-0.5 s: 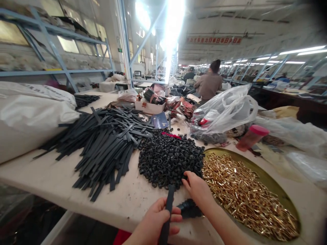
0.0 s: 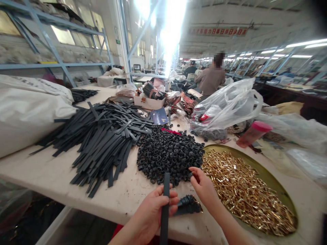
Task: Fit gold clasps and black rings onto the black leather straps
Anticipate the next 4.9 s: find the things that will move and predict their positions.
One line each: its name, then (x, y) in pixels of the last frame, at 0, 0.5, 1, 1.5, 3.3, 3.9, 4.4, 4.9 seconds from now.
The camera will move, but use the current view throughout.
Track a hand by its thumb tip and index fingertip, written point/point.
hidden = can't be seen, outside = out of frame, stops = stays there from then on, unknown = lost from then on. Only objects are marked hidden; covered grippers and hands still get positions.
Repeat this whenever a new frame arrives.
black leather strap: (166, 208) (158, 191) (173, 228) (170, 219) (181, 190) (188, 210) (182, 218) (184, 209)
black ring: (193, 174) (189, 207) (190, 201) (185, 195) hidden hidden hidden hidden
gold clasp: hidden hidden hidden hidden (202, 175) (201, 203) (188, 206) (179, 215)
left hand: (172, 200)/(172, 187) (151, 183)/(148, 175) (182, 230)/(187, 220) (175, 210)/(179, 212) (180, 191)/(179, 203) (188, 216)/(192, 214) (181, 224)/(183, 232) (183, 217)/(181, 224)
right hand: (191, 175)/(189, 171) (191, 207)/(188, 205) (189, 203)/(187, 203) (188, 191)/(187, 194) (205, 177)/(204, 180) (185, 213)/(182, 209) (192, 200)/(186, 196) (184, 211)/(178, 210)

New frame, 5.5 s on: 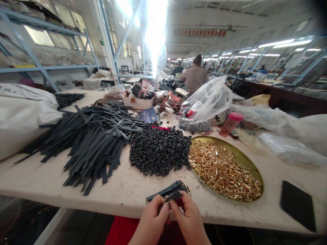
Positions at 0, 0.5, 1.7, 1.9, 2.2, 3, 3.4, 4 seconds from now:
black leather strap: (173, 197) (166, 193) (158, 184) (160, 189) (162, 187) (159, 201) (162, 206) (177, 215)
gold clasp: (167, 199) (159, 195) hidden hidden hidden (166, 195) (179, 198) hidden
left hand: (170, 202)/(169, 210) (164, 197)/(161, 197) (157, 187)/(157, 190) (161, 189)/(160, 195) (162, 189)/(162, 195) (162, 201)/(160, 201) (166, 211)/(167, 206) (171, 223)/(172, 212)
right hand: (171, 199)/(169, 200) (170, 189)/(168, 201) (166, 177)/(166, 178) (167, 180)/(166, 181) (166, 183)/(164, 181) (168, 195)/(164, 202) (171, 196)/(174, 197) (174, 215)/(172, 218)

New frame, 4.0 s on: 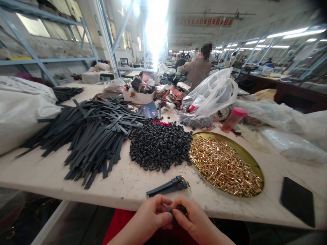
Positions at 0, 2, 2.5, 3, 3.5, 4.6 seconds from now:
black leather strap: hidden (148, 206) (154, 190) (161, 199) (168, 193) (167, 185)
black ring: hidden hidden (175, 163) (178, 171) (175, 182) (176, 181)
left hand: (170, 218)/(172, 207) (144, 191)/(145, 194) (159, 188)/(155, 168) (170, 198)/(172, 177) (169, 194)/(170, 195) (166, 189)/(166, 194)
right hand: (174, 210)/(171, 212) (151, 206)/(142, 201) (175, 165)/(174, 165) (178, 168)/(180, 173) (178, 181)/(175, 179) (180, 181)/(179, 180)

